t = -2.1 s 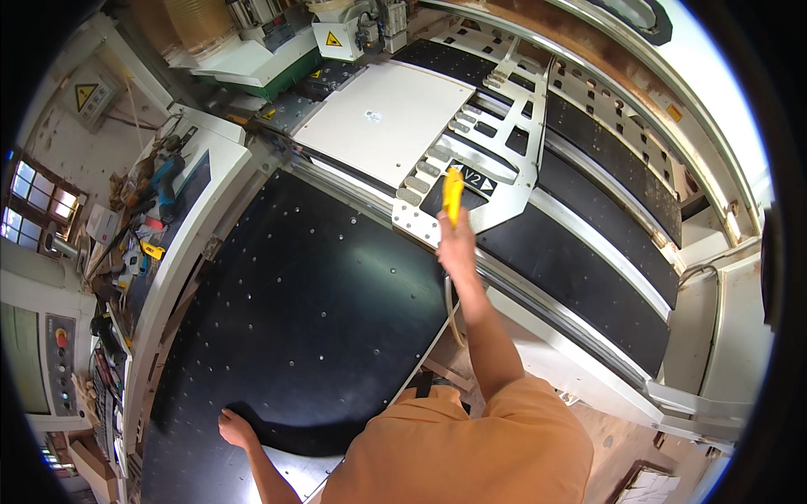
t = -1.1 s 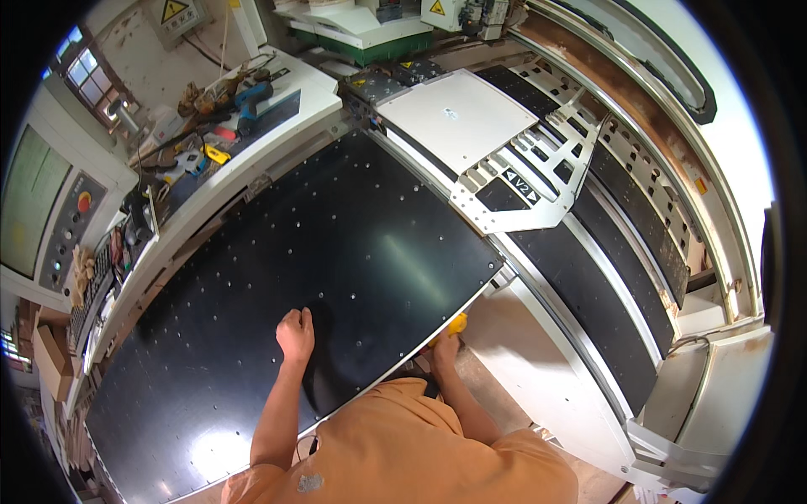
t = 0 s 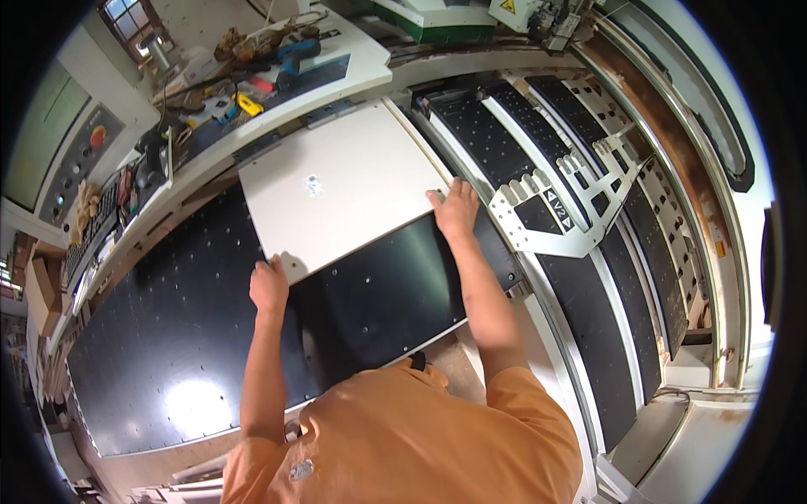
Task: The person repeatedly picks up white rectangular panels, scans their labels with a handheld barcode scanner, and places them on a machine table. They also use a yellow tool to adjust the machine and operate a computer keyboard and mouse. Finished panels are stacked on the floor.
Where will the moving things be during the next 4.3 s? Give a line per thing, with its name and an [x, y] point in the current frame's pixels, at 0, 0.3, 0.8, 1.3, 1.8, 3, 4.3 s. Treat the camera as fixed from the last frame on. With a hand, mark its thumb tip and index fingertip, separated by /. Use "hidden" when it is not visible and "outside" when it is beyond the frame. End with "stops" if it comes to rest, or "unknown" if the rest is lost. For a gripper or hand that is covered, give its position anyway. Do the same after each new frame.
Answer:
white grooved panel with holes: [338, 186] [331, 208] [352, 287] [322, 262] [299, 259] [298, 397] outside
left hand: [276, 256]/[269, 273] [255, 274]/[249, 292] [252, 339]/[250, 356] [221, 346]/[236, 350] [212, 367]/[225, 365] outside outside
right hand: [432, 193]/[456, 181] [423, 250]/[449, 235] [453, 340]/[459, 327] [455, 378]/[475, 354] [448, 380]/[468, 352] [373, 309]/[361, 302] outside

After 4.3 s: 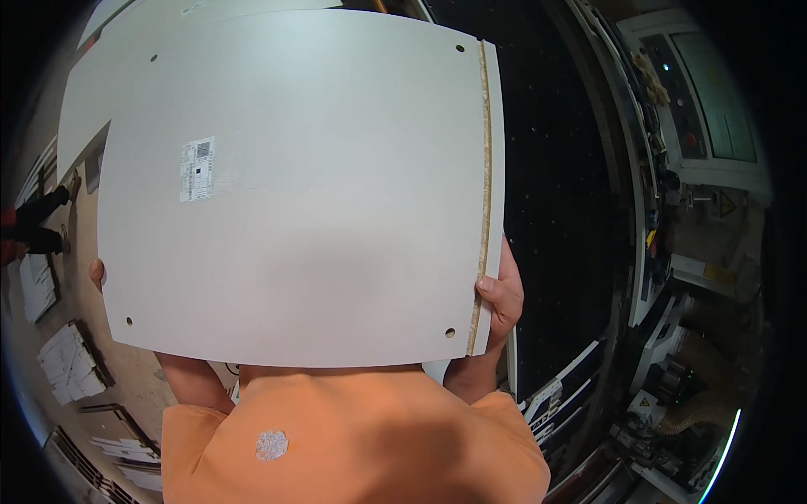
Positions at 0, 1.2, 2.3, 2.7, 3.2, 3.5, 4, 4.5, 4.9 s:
white grooved panel with holes: [290, 189] [122, 322] [107, 452] [113, 466] [97, 448] [91, 450] [85, 441] [86, 431] [90, 426]
left hand: [102, 281]/[124, 229] [115, 416]/[115, 383] [119, 457]/[122, 453] [129, 466]/[130, 464] [146, 485]/[148, 483] [174, 478]/[176, 476] [151, 488]/[150, 489] [110, 449]/[111, 448] [118, 438]/[119, 437]
right hand: [490, 278]/[473, 221] [287, 275]/[291, 222] [96, 404]/[104, 406] [108, 438]/[111, 436] [98, 427]/[98, 422] [88, 428]/[88, 423] [83, 422]/[82, 418] [80, 410]/[80, 407] [83, 407]/[83, 403]

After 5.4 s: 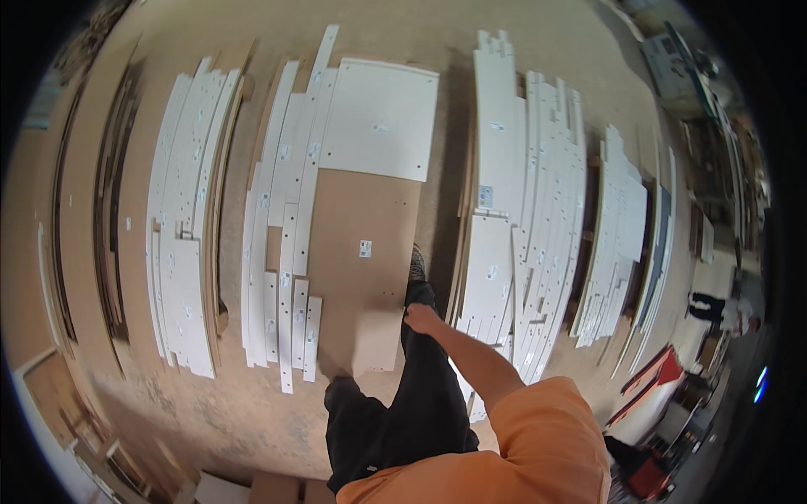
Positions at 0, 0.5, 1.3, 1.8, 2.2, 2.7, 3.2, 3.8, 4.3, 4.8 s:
left hand: [321, 362]/[321, 361] [297, 355]/[295, 350] outside outside outside outside outside outside outside outside
right hand: [405, 318]/[410, 317] [415, 432]/[417, 425] outside outside outside outside outside outside outside outside

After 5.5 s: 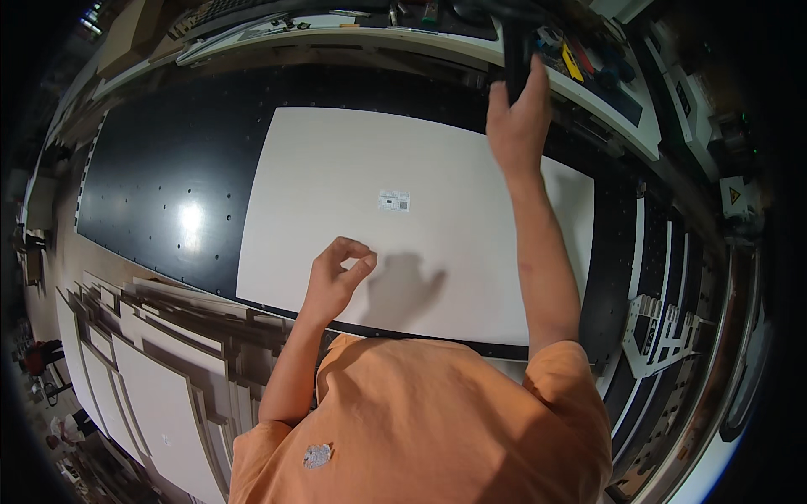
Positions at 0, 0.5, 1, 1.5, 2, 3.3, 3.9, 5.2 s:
large white rectangular panel: [414, 220] [428, 229] [435, 225] [457, 204] [495, 206] [555, 179] [562, 182] [619, 213]
black handheld barcode scanner: [514, 31] [348, 245] [349, 242] [377, 275] [379, 274] [435, 318] stops
left hand: [370, 258]/[365, 256] [365, 258]/[362, 255] [366, 257]/[360, 256] [389, 286]/[388, 276] [391, 282]/[391, 282] [407, 243]/[388, 227] [447, 241]/[427, 226] [427, 230]/[411, 232]
right hand: [502, 85]/[535, 58] [414, 309]/[421, 280] [383, 337]/[382, 302] [414, 306]/[430, 259] [420, 299]/[448, 258] [508, 257]/[538, 220] [532, 263]/[558, 228] [458, 18]/outside

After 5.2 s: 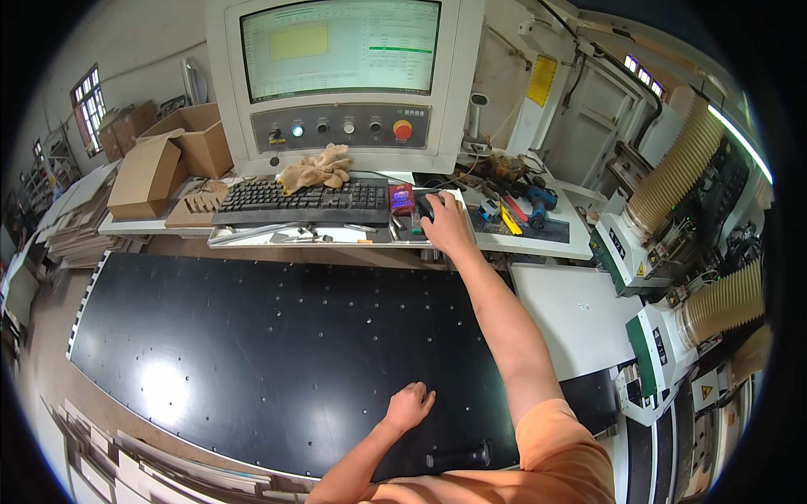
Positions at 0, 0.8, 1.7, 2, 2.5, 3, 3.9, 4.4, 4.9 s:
black handheld barcode scanner: [459, 456] [459, 456] [459, 456] [466, 448] [477, 435] outside hidden hidden outside
left hand: [433, 393]/[421, 397] [432, 392]/[420, 398] [434, 393]/[425, 398] [444, 439]/[431, 413] [457, 436]/[455, 430] outside unknown
right hand: [428, 217]/[432, 196] [431, 219]/[432, 201] [429, 219]/[432, 194] [452, 202]/[465, 181] [514, 348]/[521, 330] outside outside/[213, 501] outside/[213, 499] outside

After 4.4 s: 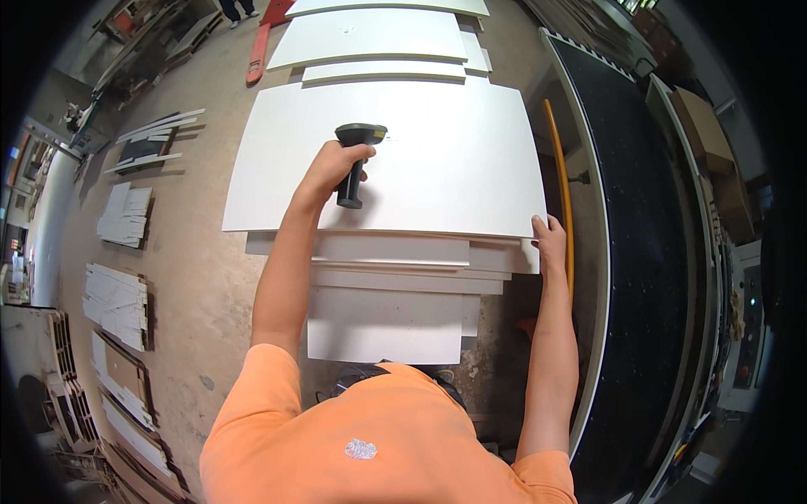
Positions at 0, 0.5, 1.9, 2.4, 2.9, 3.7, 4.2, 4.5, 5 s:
yellow air blow gun: hidden hidden [516, 478] outside [533, 453] outside [518, 495] [535, 459] outside
black handheld barcode scanner: [357, 151] [419, 315] hidden hidden hidden hidden hidden hidden hidden
left hand: [373, 150]/[367, 159] [398, 328]/[394, 317] [553, 393]/[555, 392] [618, 385]/[614, 376] [616, 366]/[611, 359] [617, 356]/[610, 347] [616, 357]/[614, 353] [612, 356]/[612, 353] [611, 364]/[609, 358]
right hand: [534, 217]/[537, 215] [535, 226]/[536, 239] [516, 468]/[511, 464] outside/[498, 503] [527, 469]/[511, 456] outside outside/[504, 487] [534, 475]/[521, 457] outside

